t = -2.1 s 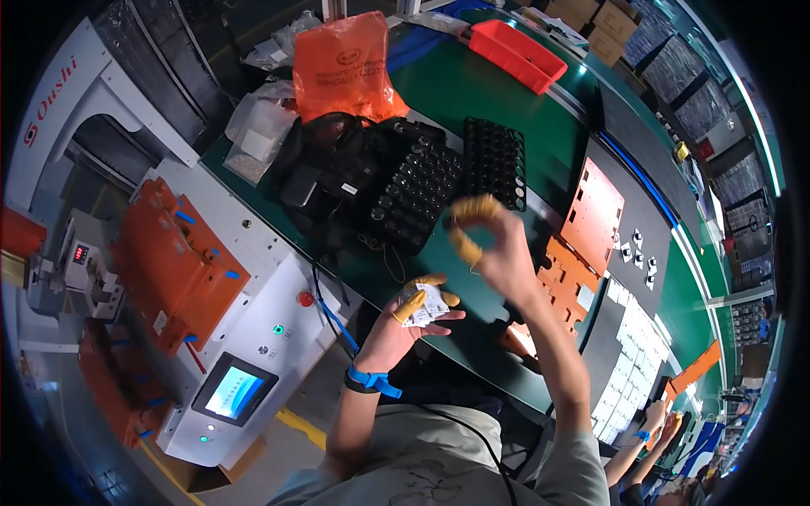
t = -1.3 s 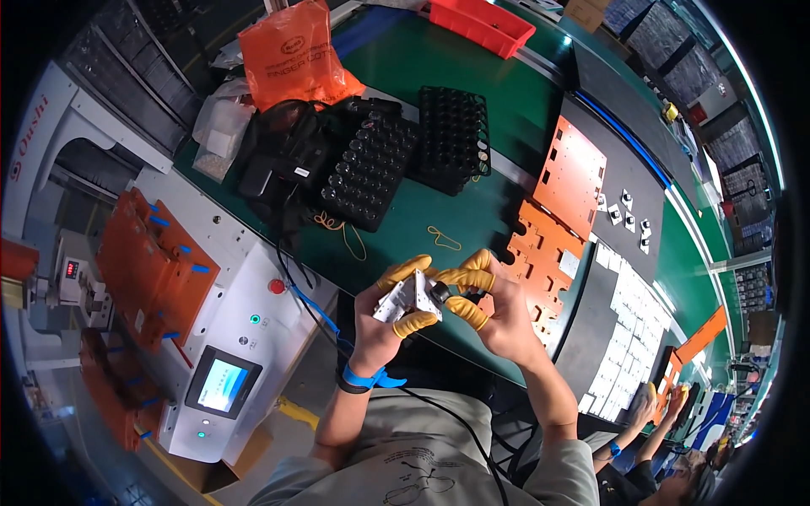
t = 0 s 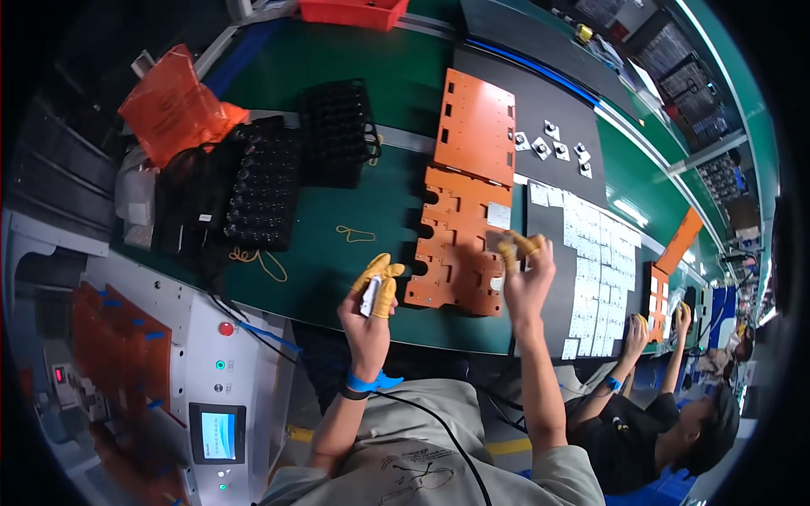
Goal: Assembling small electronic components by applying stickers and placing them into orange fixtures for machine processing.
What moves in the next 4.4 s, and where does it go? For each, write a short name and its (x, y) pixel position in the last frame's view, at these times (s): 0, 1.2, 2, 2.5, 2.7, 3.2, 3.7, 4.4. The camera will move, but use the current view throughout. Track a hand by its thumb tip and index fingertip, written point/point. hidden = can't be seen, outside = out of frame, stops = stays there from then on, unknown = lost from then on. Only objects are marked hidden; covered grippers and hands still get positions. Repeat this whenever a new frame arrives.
stack of white circuit boards: (371, 296) (309, 319) (278, 311) (292, 331) (302, 335) (311, 337) (394, 304) (353, 301)
white square circuit board: hidden hidden (291, 298) (315, 310) (321, 313) (333, 314) (509, 281) hidden
small black lens: hidden hidden (276, 278) (323, 306) (335, 317) (347, 316) hidden hidden
left hand: (384, 281)/(384, 259) (287, 310)/(312, 277) (278, 314)/(284, 273) (334, 324)/(296, 282) (345, 327)/(306, 286) (357, 329)/(318, 287) (425, 294)/(416, 269) (340, 284)/(370, 270)
right hand: (505, 248)/(513, 235) (256, 209)/(243, 191) (287, 287)/(279, 269) (344, 313)/(318, 288) (360, 326)/(329, 306) (372, 332)/(356, 311) (512, 283)/(515, 286) (466, 256)/(493, 250)

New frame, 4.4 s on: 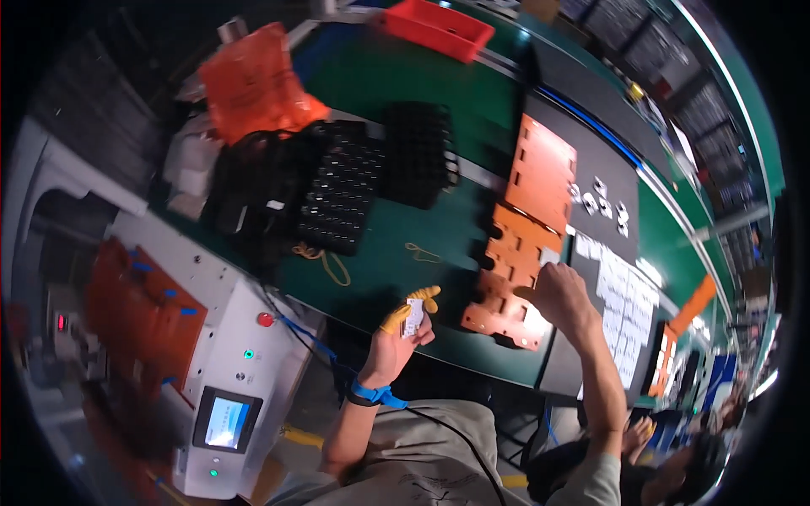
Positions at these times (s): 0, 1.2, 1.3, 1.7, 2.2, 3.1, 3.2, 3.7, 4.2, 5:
stack of white circuit boards: (413, 318) (351, 323) (353, 324) (363, 340) (383, 356) (407, 340) (406, 340) (421, 337) (430, 315) (438, 334)
white square circuit board: hidden (369, 320) (371, 320) (393, 329) (417, 344) (431, 332) (431, 330) (446, 323) (468, 305) (481, 318)
small black lens: hidden (377, 305) (383, 315) (408, 329) (425, 342) (438, 331) (436, 329) hidden hidden hidden
left hand: (405, 300)/(433, 290) (346, 324)/(372, 286) (360, 323)/(379, 283) (421, 348)/(391, 299) (436, 359)/(410, 316) (424, 340)/(429, 303) (426, 338)/(429, 303) (444, 332)/(443, 304) (470, 320)/(459, 289) (461, 327)/(460, 314)
right hand: (517, 291)/(541, 288) (388, 320)/(381, 296) (397, 330)/(393, 305) (424, 344)/(417, 317) (445, 353)/(435, 328) (445, 353)/(447, 316) (442, 356)/(445, 321) (452, 332)/(461, 302) (475, 320)/(479, 292) (481, 332)/(480, 309)

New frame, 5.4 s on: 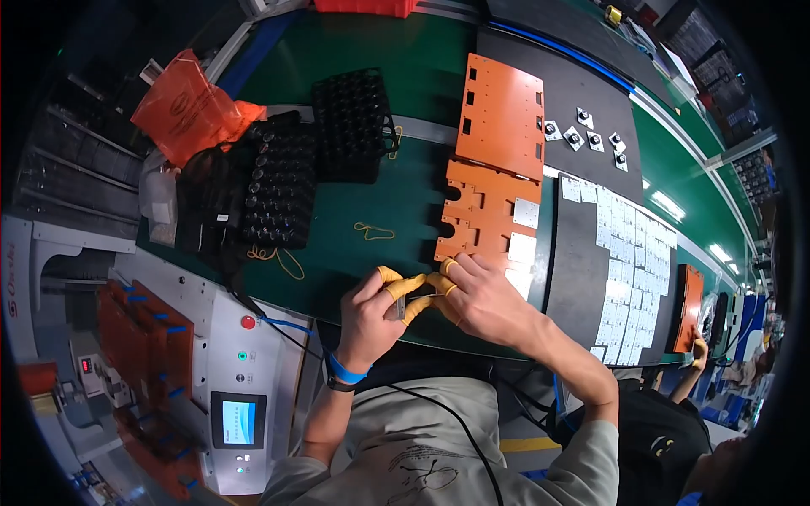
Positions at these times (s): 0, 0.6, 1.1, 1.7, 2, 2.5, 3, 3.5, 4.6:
orange hinged fixture: (134, 340) (134, 340) (134, 340) (134, 340) (133, 331) (135, 345) (126, 314) (588, 305) (591, 290)
white square circuit board: (429, 293) (452, 194) (463, 196) stops
left hand: (425, 299)/(417, 278) (439, 193)/(428, 192) (453, 195)/(441, 199) (351, 256)/(340, 255) (305, 337)/(298, 321) (298, 341)/(307, 326) (322, 304)/(327, 288) (321, 245)/(326, 228) (438, 264)/(438, 253)
right hand: (440, 303)/(442, 284) (512, 271)/(517, 243) (499, 291)/(502, 267) (264, 425)/(236, 398) (143, 347)/(151, 358) (125, 363)/(141, 385) (103, 320)/(112, 327) (576, 379)/(576, 355) (587, 354)/(587, 336)

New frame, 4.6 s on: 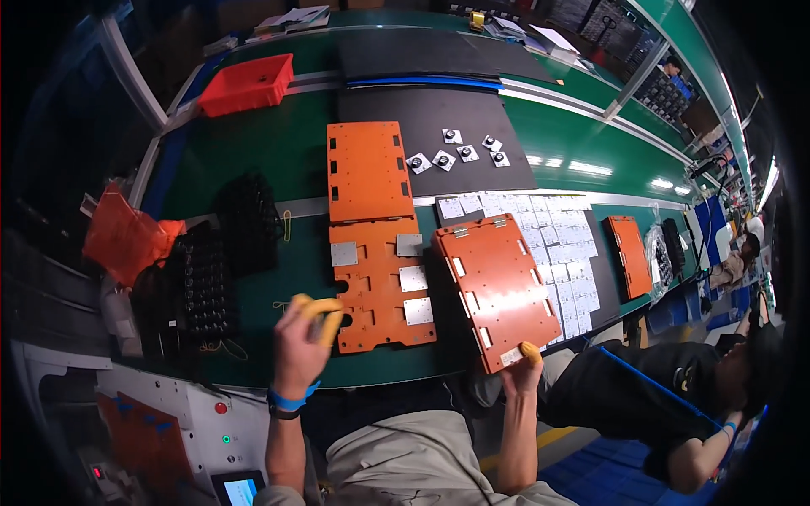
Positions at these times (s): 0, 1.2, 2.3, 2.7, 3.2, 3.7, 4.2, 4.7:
orange hinged fixture: (629, 257) (629, 257) (629, 257) (631, 316) (605, 333) (449, 285) (236, 326) (213, 424)
left hand: (336, 316)/(333, 307) (396, 285)/(397, 274) (393, 284)/(400, 252) (398, 285)/(407, 255) (403, 300)/(413, 271) (355, 362)/(364, 320) (226, 391)/(229, 363) (210, 492)/(206, 481)
right hand: (522, 344)/(517, 328) (505, 329)/(501, 322) (544, 332)/(535, 332) (634, 334)/(632, 317) (608, 346)/(610, 336) (479, 305)/(472, 281) (298, 329)/(279, 315) (257, 371)/(231, 366)

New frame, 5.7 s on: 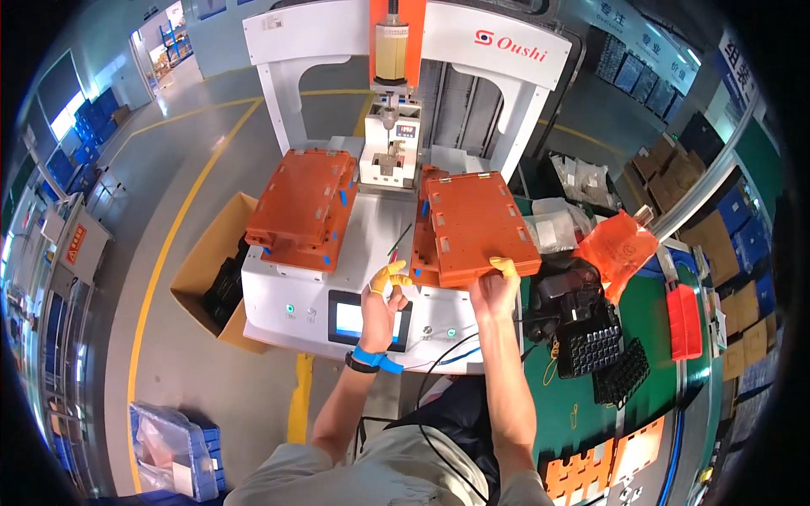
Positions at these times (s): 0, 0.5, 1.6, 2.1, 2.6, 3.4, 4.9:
orange hinged fixture: (478, 225) (465, 212) stops
stack of white circuit boards: (402, 287) (404, 253) (387, 250) hidden hidden hidden (534, 496)
left hand: (384, 273)/(399, 264) (432, 248)/(415, 230) (416, 254)/(401, 231) (358, 317)/(360, 307) (304, 322)/(286, 312) (330, 306)/(320, 291) (550, 491)/(536, 502)
right hand: (496, 257)/(496, 232) (475, 241)/(474, 218) (475, 270)/(487, 248) (446, 336)/(449, 318) (426, 361)/(434, 348) (471, 366)/(476, 352) (548, 504)/(551, 498)

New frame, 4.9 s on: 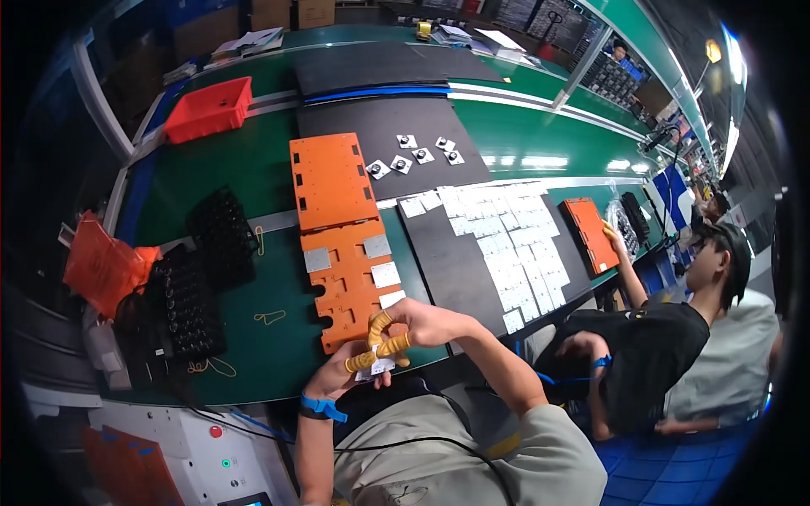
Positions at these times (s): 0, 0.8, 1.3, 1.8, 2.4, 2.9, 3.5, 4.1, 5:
stack of white circuit boards: (377, 364) (266, 368) (249, 379) (234, 416) (246, 411) (308, 349) (304, 336) (300, 325) hidden
white square circuit board: hidden hidden hidden (231, 394) (236, 391) (313, 321) (331, 313) (329, 298) (320, 287)
small black lens: hidden hidden hidden (236, 379) (249, 386) (288, 350) (334, 309) hidden hidden
left hand: (367, 349)/(391, 346) (258, 371)/(265, 353) (241, 388)/(242, 362) (251, 392)/(212, 376) (254, 392)/(229, 376) (330, 327)/(308, 311) (314, 323)/(322, 305) (325, 304)/(317, 299) (305, 301)/(288, 296)
right hand: (386, 352)/(378, 344) (196, 313)/(198, 302) (187, 327)/(191, 318) (246, 379)/(231, 373) (273, 389)/(251, 378) (337, 330)/(326, 311) (346, 322)/(331, 296) (356, 305)/(349, 281) (330, 322)/(321, 305)

